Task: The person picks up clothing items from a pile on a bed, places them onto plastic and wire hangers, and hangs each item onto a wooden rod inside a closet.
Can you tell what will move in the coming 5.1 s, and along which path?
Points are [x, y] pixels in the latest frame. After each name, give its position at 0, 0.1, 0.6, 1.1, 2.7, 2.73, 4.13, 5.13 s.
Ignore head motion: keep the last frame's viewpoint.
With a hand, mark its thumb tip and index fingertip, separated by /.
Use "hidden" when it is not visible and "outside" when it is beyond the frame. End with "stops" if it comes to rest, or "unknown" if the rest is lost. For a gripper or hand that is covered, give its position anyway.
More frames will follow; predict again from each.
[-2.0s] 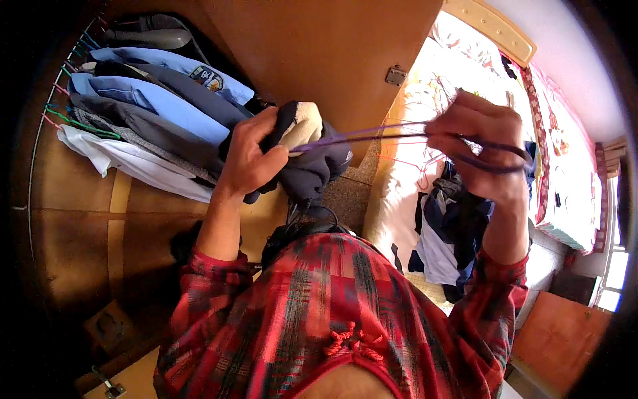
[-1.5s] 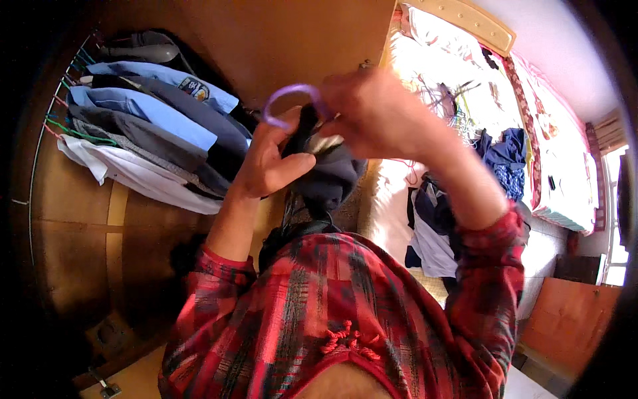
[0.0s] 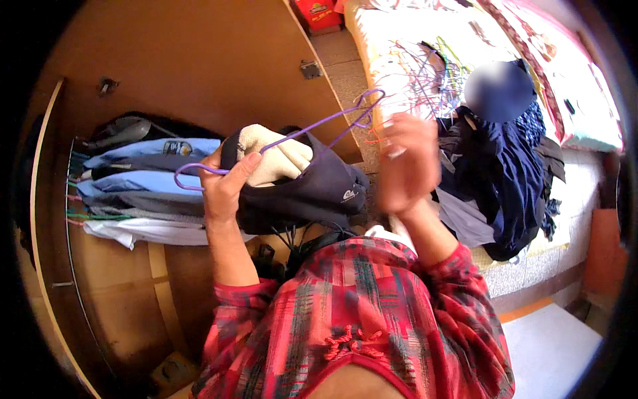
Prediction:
black top with cream fleece lining: [297, 185] [296, 188] [306, 198] [309, 196] [286, 204] [288, 204] [340, 160] [319, 174]
light purple hanger: [284, 145] [295, 149] [309, 206] [298, 173] [262, 179] [265, 178] [340, 62] [304, 90]
left hand: [256, 155]/[254, 140] [255, 162]/[253, 145] [263, 208]/[259, 181] [265, 183]/[259, 166] [270, 182]/[260, 174] [271, 181]/[260, 171] [248, 143]/[214, 126] [226, 162]/[231, 155]
right hand: [388, 143]/[383, 139] [418, 116]/[416, 108] [324, 160]/[322, 144] [378, 164]/[370, 148] [330, 171]/[324, 159] [329, 172]/[325, 160] [432, 83]/[433, 76] [385, 80]/[389, 76]

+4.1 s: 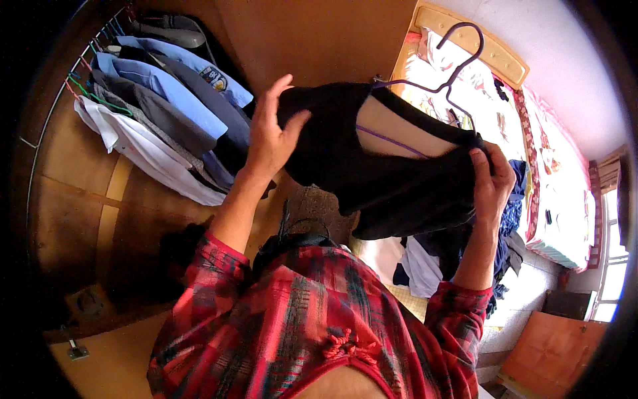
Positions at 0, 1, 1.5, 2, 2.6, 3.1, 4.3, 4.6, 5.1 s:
black top with cream fleece lining: [379, 170] [358, 172] [344, 155] [302, 158] [234, 220] [155, 238] [169, 150] stops
light purple hanger: [429, 100] [390, 101] [306, 71] [249, 85] [207, 169] [99, 188] hidden hidden hidden
left hand: [308, 113]/[293, 79] [287, 116]/[291, 113] [250, 95]/[246, 95] [197, 122]/[195, 121] [168, 206]/[167, 203] [98, 218]/[94, 212] [162, 181]/[165, 177] [250, 176]/[253, 172] [329, 187]/[338, 175]
right hand: [474, 149]/[475, 145] [445, 129]/[445, 127] [454, 93]/[423, 96] [402, 119]/[392, 113] [315, 171]/[311, 147] [154, 188]/[164, 185] [160, 153]/[152, 140] [345, 237]/[344, 235] [359, 268]/[361, 269]

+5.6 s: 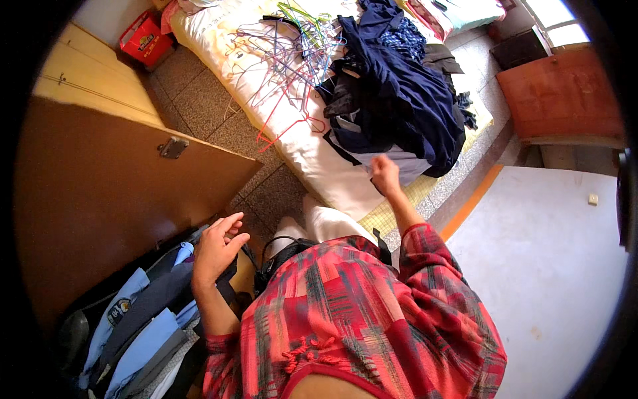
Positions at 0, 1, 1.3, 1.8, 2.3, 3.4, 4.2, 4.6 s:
navy collared sweater: [414, 95] [428, 73] [456, 101] [319, 278] [218, 267] [243, 264] [279, 118] [284, 170]
left hand: [246, 237]/[241, 214] [280, 222]/[272, 200] [282, 224]/[276, 201] [305, 170]/[259, 125] [222, 234]/[205, 217] [227, 282]/[215, 252] [273, 184]/[271, 171] [272, 190]/[279, 192]
right hand: [373, 162]/[374, 162] [407, 103]/[404, 99] [427, 105]/[430, 102] [384, 64]/[417, 39] [198, 118]/[219, 82] [309, 216]/[313, 216] [330, 114]/[331, 123] [299, 101]/[300, 105]

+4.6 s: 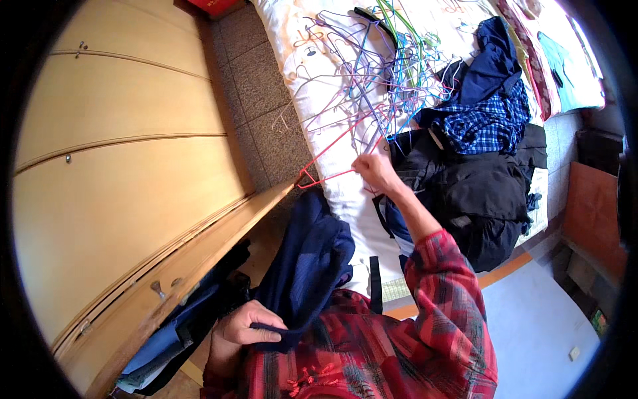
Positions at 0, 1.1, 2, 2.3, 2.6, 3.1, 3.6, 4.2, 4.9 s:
navy collared sweater: [307, 264] [298, 230] [313, 239] [307, 227] [303, 225] [298, 221] [301, 232] [302, 244] [301, 249]
silver wire hanger: hidden [347, 103] [396, 179] stops
dark violet hanger: hidden hidden hidden [364, 85] [371, 96] [391, 104] [414, 108] [417, 105] [418, 180]
left hand: [278, 340]/[285, 336] [277, 315]/[281, 310] [289, 311]/[293, 308] [287, 308]/[290, 304] [283, 302]/[287, 297] [274, 300]/[278, 294] [279, 303]/[282, 302] [282, 314]/[283, 312] [279, 314]/[282, 314]
right hand: [356, 165]/[356, 167] [397, 104]/[392, 98] [417, 111]/[416, 109] [399, 66]/[403, 67] [386, 80]/[388, 76] [402, 94]/[407, 92] [427, 106]/[431, 102] [426, 89]/[423, 82] [440, 170]/[435, 162]

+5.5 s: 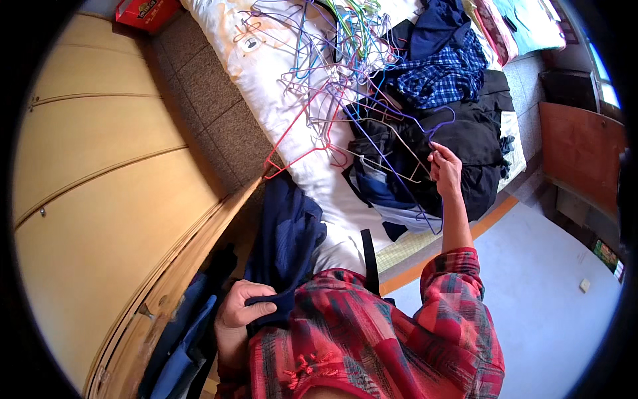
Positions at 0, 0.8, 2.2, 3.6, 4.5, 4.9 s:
navy collared sweater: [284, 244] [296, 226] [244, 361] outside outside outside
silver wire hanger: [389, 155] hidden [376, 350] [260, 374] [233, 372] outside
dark violet hanger: [404, 155] outside stops
left hand: [274, 306]/[278, 304] [282, 298]/[283, 296] [231, 374]/[226, 354] outside outside outside
right hand: [437, 150]/[431, 143] [386, 68]/[389, 68] [475, 332]/[470, 322] outside [257, 397]/[252, 397] [284, 397]/outside

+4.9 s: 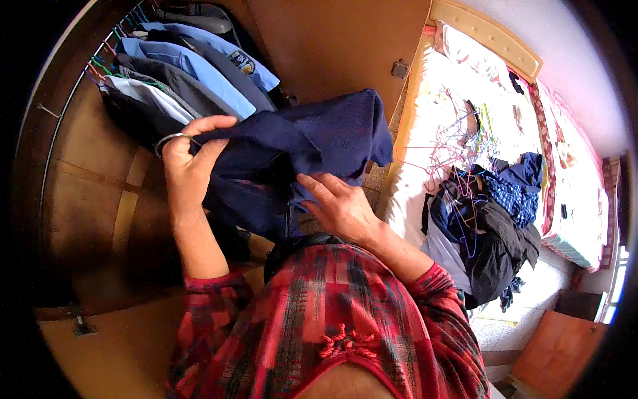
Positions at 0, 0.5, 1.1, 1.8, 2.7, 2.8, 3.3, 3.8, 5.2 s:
navy collared sweater: [299, 160] [299, 156] [290, 172] [299, 132] [173, 185] [153, 186] [95, 162] [116, 144] [259, 122]
silver wire hanger: [179, 142] [160, 132] [284, 119] [370, 70] [194, 140] [169, 134] hidden hidden hidden
left hand: [223, 136]/[227, 121] [211, 133]/[218, 118] [248, 149]/[246, 95] [203, 114]/[206, 105] [143, 160]/[140, 159] [130, 160]/[125, 154] [119, 174]/[109, 168] [143, 175]/[141, 168] [373, 164]/[382, 155]
right hand: [311, 199]/[306, 180] [401, 114]/[400, 101] [377, 114]/[375, 109] [431, 96]/[424, 88] [282, 131]/[269, 124] [237, 131]/[229, 131] [105, 104]/[108, 98] [118, 107]/[118, 104] [445, 229]/[444, 228]

